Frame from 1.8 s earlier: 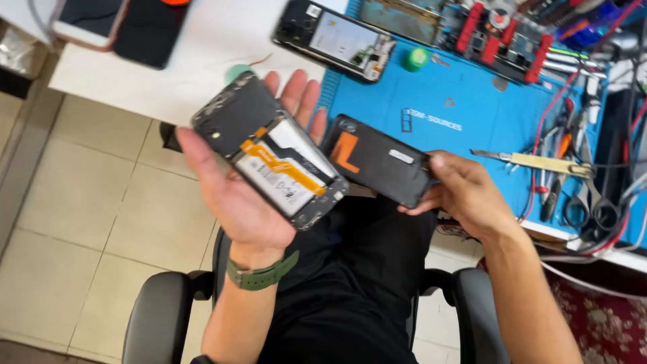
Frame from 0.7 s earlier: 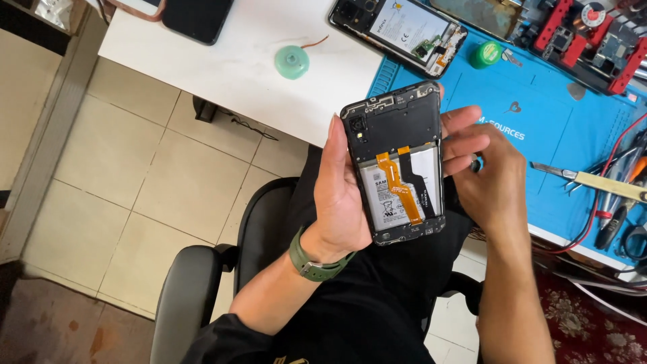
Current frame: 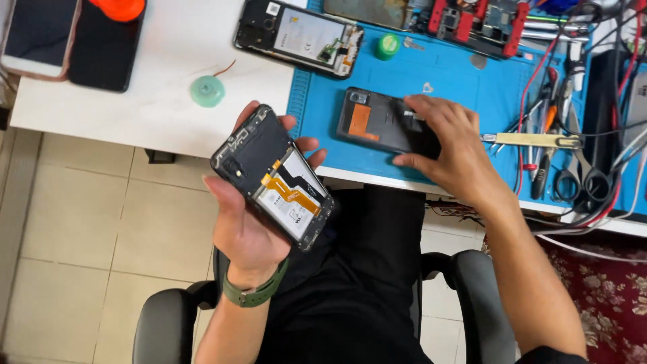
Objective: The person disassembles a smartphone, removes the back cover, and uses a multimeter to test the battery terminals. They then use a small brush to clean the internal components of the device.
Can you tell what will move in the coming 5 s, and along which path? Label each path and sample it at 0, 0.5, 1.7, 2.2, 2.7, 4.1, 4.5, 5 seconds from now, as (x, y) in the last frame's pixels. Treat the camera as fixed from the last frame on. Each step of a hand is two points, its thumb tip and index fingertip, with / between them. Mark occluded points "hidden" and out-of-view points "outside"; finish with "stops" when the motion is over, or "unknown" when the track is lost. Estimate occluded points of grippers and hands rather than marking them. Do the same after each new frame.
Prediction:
opened smartphone with orange flex cable: (275, 176) (433, 167) (398, 150) stops
black phone back cover with orange patch: (389, 123) (395, 94) stops
craft knife with cream handle: (526, 140) (501, 141) (604, 126) stops
silver precision screwdriver with red cap: (531, 152) (531, 152) (531, 152) (531, 143) (576, 141) (425, 110) (419, 113) (415, 104)
left hand: (210, 181)/(258, 108) (458, 203)/(416, 125) (385, 171)/(357, 111) (378, 171)/(354, 115) (372, 173)/(346, 116) (383, 199)/(373, 140) (353, 297)/(354, 296) (367, 331)/(405, 321)
right hand: (396, 163)/(405, 101) (501, 147)/(494, 114) (546, 136)/(549, 132) (541, 135)/(545, 138) (585, 146)/(599, 150) (432, 103)/(444, 73) (411, 104)/(428, 92) (401, 97)/(408, 98)

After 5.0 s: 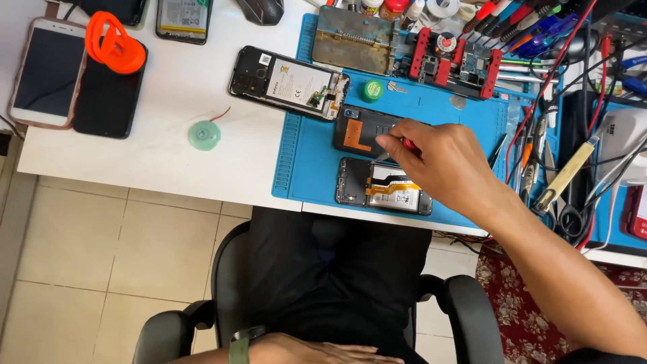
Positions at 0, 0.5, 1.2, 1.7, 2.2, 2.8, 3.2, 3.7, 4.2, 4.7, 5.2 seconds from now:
silver precision screwdriver with red cap: (398, 148) (391, 143) (375, 149) (386, 142) (382, 150) (412, 131) (390, 162) (384, 174) (382, 170) (371, 179) (373, 176)
left hand: outside/(391, 359) (350, 227)/(356, 213) (386, 230)/(357, 172) (384, 222)/(359, 174) (383, 215)/(362, 176) (388, 145)/(377, 142) (376, 136)/(379, 142) (336, 194)/(355, 168) (331, 191)/(350, 169) (333, 189)/(348, 174) (340, 191)/(350, 179)
right hand: (384, 143)/(391, 142) (378, 152)/(373, 122) (376, 142)/(369, 133) (375, 153)/(372, 125) (375, 147)/(376, 119) (417, 126)/(414, 127) (397, 159)/(399, 172) (384, 167)/(385, 168) (361, 184)/(366, 148) (371, 173)/(371, 173) (372, 175)/(365, 161)

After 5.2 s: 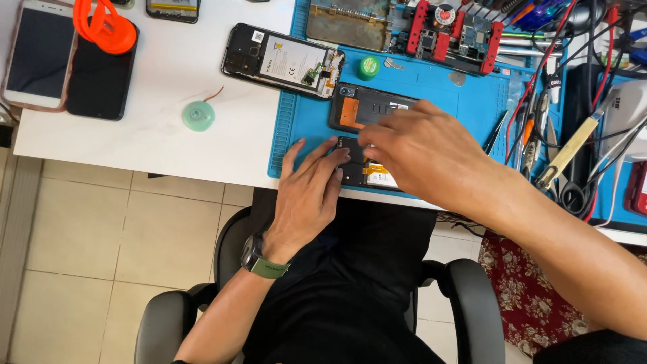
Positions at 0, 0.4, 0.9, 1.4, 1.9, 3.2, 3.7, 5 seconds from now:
silver precision screwdriver with red cap: (369, 155) (382, 153) (426, 108) (402, 118) (354, 132) (341, 129) (361, 138) (353, 123)
left hand: (336, 171)/(346, 158) (346, 155)/(353, 143) (386, 124)/(381, 124) (350, 111)/(363, 103) (333, 149)/(335, 139) (324, 144)/(324, 137) (320, 142)/(318, 132) (338, 142)/(338, 131)
right hand: (368, 154)/(361, 140) (386, 151)/(380, 152) (437, 105)/(429, 105) (410, 114)/(404, 112) (360, 123)/(358, 126) (346, 144)/(327, 108) (355, 156)/(346, 125) (361, 116)/(357, 118)

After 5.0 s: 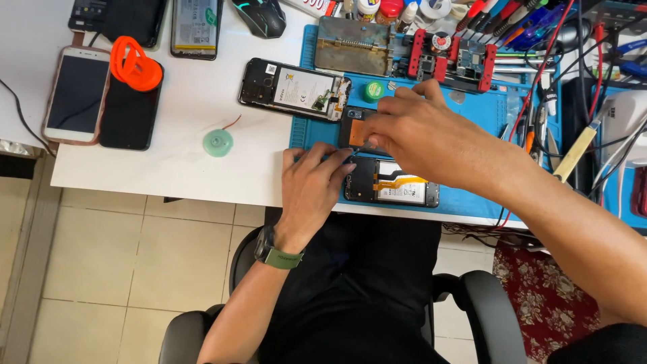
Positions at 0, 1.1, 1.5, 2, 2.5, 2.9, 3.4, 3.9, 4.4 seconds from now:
silver precision screwdriver with red cap: (364, 145) (364, 161) (363, 157) (352, 158) (356, 154) (355, 157) (357, 158) (375, 154) (444, 145)
left hand: (350, 162)/(349, 151) (338, 183)/(345, 172) (338, 181)/(343, 170) (336, 179)/(342, 170) (336, 180)/(342, 171) (337, 179)/(342, 170) (335, 175)/(340, 164) (365, 162)/(357, 162) (368, 137)/(391, 131)
right hand: (372, 137)/(368, 139) (368, 156)/(370, 160) (370, 149)/(369, 154) (353, 160)/(338, 146) (343, 165)/(353, 137) (352, 150)/(355, 147) (360, 151)/(361, 154) (384, 143)/(380, 152) (456, 142)/(448, 141)

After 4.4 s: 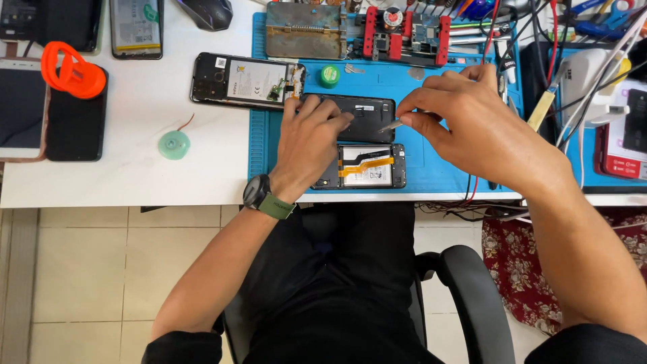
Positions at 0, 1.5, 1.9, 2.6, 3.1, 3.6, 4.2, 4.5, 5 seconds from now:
silver precision screwdriver with red cap: (396, 123) (322, 160) (317, 162) (308, 165) (319, 151) (316, 159) (352, 127) (382, 112) (350, 174)
left hand: (328, 123)/(350, 115) (329, 211)/(296, 176) (327, 211)/(293, 176) (325, 211)/(292, 176) (324, 210)/(291, 175) (324, 211)/(298, 177) (331, 147)/(326, 135) (345, 122)/(338, 124) (322, 163)/(328, 153)
right hand: (406, 119)/(401, 118) (325, 154)/(327, 156) (308, 158)/(289, 152) (296, 163)/(314, 150) (310, 163)/(310, 143) (319, 164)/(300, 142) (359, 124)/(356, 123) (390, 106)/(390, 107) (353, 164)/(356, 169)

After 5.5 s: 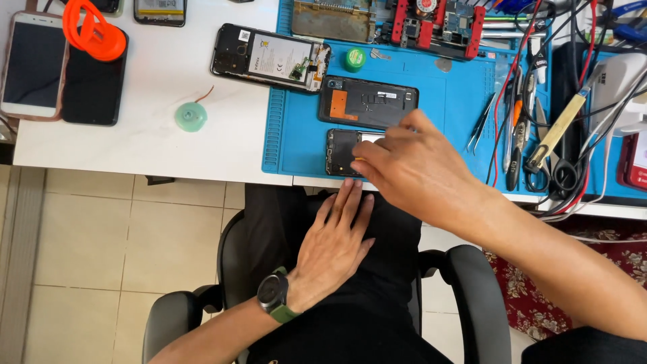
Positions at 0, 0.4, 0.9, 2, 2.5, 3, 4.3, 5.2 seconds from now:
silver precision screwdriver with red cap: (362, 164) (363, 168) (353, 169) (363, 166) (393, 115) (392, 110) (340, 158) hidden
left hand: (372, 239)/(370, 198) (375, 245)/(369, 202) (373, 240)/(370, 201) (364, 212)/(362, 194) (369, 127)/(362, 120) (365, 104)/(362, 109) (365, 234)/(357, 196) (359, 243)/(359, 194)
right hand: (356, 163)/(364, 156) (351, 171)/(347, 138) (349, 167)/(359, 160) (364, 164)/(362, 158) (402, 115)/(392, 109) (406, 109)/(395, 107) (350, 157)/(346, 156) (334, 160)/(321, 155)

